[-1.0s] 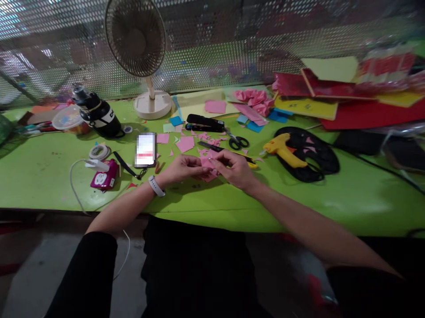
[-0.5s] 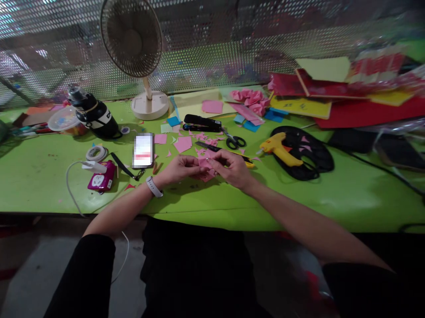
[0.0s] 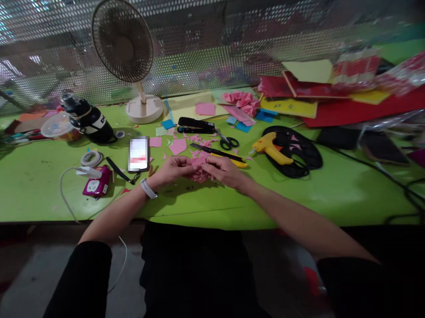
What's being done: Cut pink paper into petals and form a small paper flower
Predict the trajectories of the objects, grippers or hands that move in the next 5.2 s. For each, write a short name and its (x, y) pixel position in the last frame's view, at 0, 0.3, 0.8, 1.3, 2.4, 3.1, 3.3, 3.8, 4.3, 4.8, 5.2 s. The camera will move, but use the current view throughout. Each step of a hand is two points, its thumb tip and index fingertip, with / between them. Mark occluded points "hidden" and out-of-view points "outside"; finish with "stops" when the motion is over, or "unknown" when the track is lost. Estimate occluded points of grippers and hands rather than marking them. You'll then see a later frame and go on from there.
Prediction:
folded pink paper piece: (197, 163) (198, 163) (197, 163) (199, 164) (201, 162) (200, 162) (199, 162) (198, 164) (184, 171) (192, 160) (196, 163)
left hand: (201, 169)/(196, 171) (202, 168)/(195, 171) (199, 167)/(196, 167) (200, 164)/(193, 165) (199, 166)/(199, 165) (194, 165)/(193, 169) (193, 157)/(194, 158) (198, 162)/(192, 165) (184, 173)/(179, 165) (190, 165)/(185, 162) (194, 162)/(191, 153)
right hand: (200, 166)/(209, 173) (199, 165)/(209, 173) (199, 167)/(209, 174) (199, 165)/(208, 172) (200, 167)/(203, 170) (203, 166)/(206, 170) (204, 161)/(207, 166) (202, 169)/(205, 172) (193, 182)/(200, 185) (200, 162)/(202, 161) (197, 168)/(201, 170)

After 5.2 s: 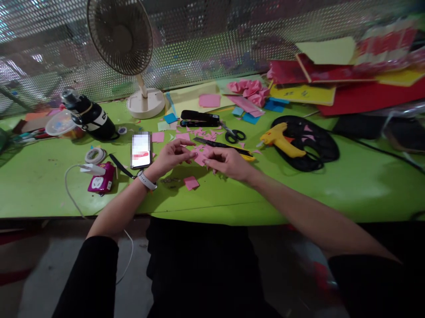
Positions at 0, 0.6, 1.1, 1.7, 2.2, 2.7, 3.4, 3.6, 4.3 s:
left hand: (197, 157)/(194, 147) (200, 159)/(195, 163) (202, 163)/(202, 165) (202, 164)/(205, 165) (203, 163)/(203, 166) (205, 165)/(204, 169) (207, 167)/(203, 173) (205, 167)/(202, 172) (203, 161)/(197, 166)

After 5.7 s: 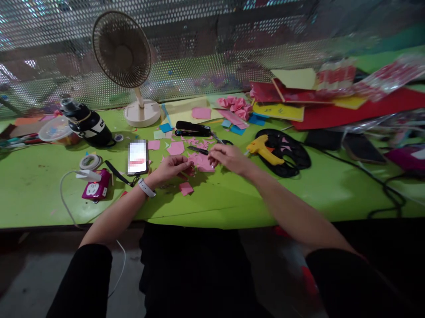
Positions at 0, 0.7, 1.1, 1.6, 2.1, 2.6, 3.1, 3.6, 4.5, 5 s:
black-handled scissors: (221, 141) (227, 139) (208, 139) (200, 147) (203, 151) (196, 160) stops
folded pink paper piece: (191, 162) (192, 157) (191, 158) (193, 159) (188, 154) (183, 150) stops
left hand: (195, 164)/(192, 168) (192, 160)/(190, 162) (192, 159)/(189, 163) (195, 162)/(191, 165) (187, 154)/(185, 156) (182, 149)/(181, 151) stops
right hand: (209, 154)/(209, 159) (229, 145)/(236, 147) (202, 153)/(211, 143) (196, 159)/(204, 147) (197, 161)/(203, 155) (193, 170)/(198, 166) (192, 170)/(198, 166) (190, 168)/(199, 167) (191, 169)/(202, 167) (191, 169)/(203, 167)

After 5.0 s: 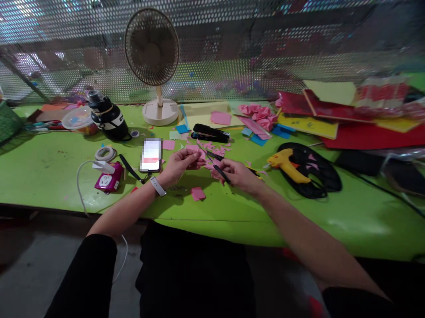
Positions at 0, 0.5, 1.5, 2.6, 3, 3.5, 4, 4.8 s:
black-handled scissors: (214, 165) (215, 165) (217, 167) (227, 155) (240, 151) (240, 151) (234, 147) (241, 141)
folded pink paper piece: (200, 155) (200, 156) (199, 157) (193, 169) (191, 173) stops
folded pink paper square: (198, 193) (198, 193) (198, 193) (198, 193) (200, 191) (211, 161) (207, 160) (204, 157)
left hand: (201, 153)/(200, 156) (202, 154)/(200, 157) (201, 155)/(199, 158) (202, 193)/(198, 193) (202, 166)/(195, 169) (213, 162)/(209, 167) (211, 161)/(207, 166) (207, 157)/(203, 164)
right hand: (209, 174)/(219, 173) (209, 175)/(220, 173) (211, 173)/(221, 174) (223, 157)/(224, 158) (199, 197)/(203, 188) (212, 162)/(219, 163) (234, 156)/(238, 155) (238, 154)/(245, 152)

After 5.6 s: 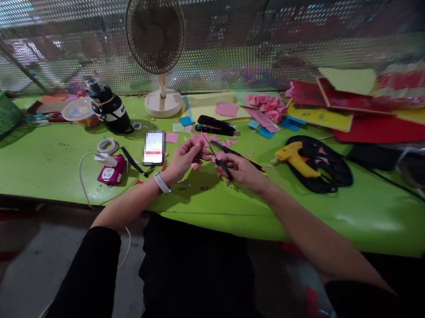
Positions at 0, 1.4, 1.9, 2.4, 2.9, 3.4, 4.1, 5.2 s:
black-handled scissors: (217, 160) (220, 158) (222, 158) (224, 158) (225, 158) (227, 157) (231, 157) (247, 138)
folded pink paper square: (199, 143) (201, 143) (202, 143) (203, 145) (205, 147) (205, 148) (206, 148) (209, 156)
left hand: (206, 141)/(202, 150) (204, 141)/(203, 149) (205, 140)/(202, 149) (205, 140)/(202, 149) (207, 142)/(202, 149) (207, 144)/(203, 150) (208, 144)/(203, 150) (210, 156)/(210, 145)
right hand: (212, 172)/(221, 168) (213, 167)/(221, 168) (213, 166)/(221, 167) (214, 166)/(222, 167) (214, 166)/(222, 166) (215, 166)/(224, 166) (217, 166)/(225, 167) (241, 141)/(247, 145)

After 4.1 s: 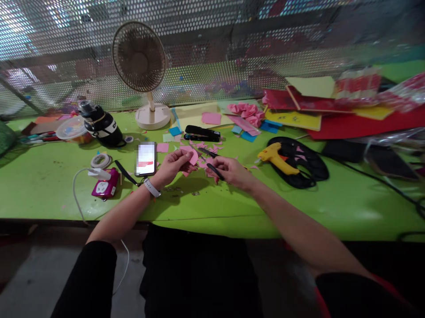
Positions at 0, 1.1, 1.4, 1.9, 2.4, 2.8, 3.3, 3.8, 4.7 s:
black-handled scissors: (208, 164) (229, 145) stops
folded pink paper piece: (186, 174) (186, 174) (186, 174) (184, 176) (190, 172) (195, 163) (194, 162) (193, 159) (198, 165)
folded pink paper square: (193, 156) (196, 163) (189, 151) (180, 148) (180, 148) (192, 156) (193, 155) (193, 154) (198, 163)
left hand: (194, 153)/(191, 159) (198, 164)/(197, 153) (189, 153)/(189, 143) (183, 147)/(182, 143) (184, 149)/(182, 148) (194, 156)/(193, 157) stops
right hand: (203, 173)/(213, 172) (227, 147)/(234, 150) (232, 146)/(234, 147) (186, 174)/(189, 174) (189, 172)/(193, 172) (200, 160)/(197, 160) (199, 162)/(194, 162) (200, 163)/(194, 163) (195, 161)/(201, 164)

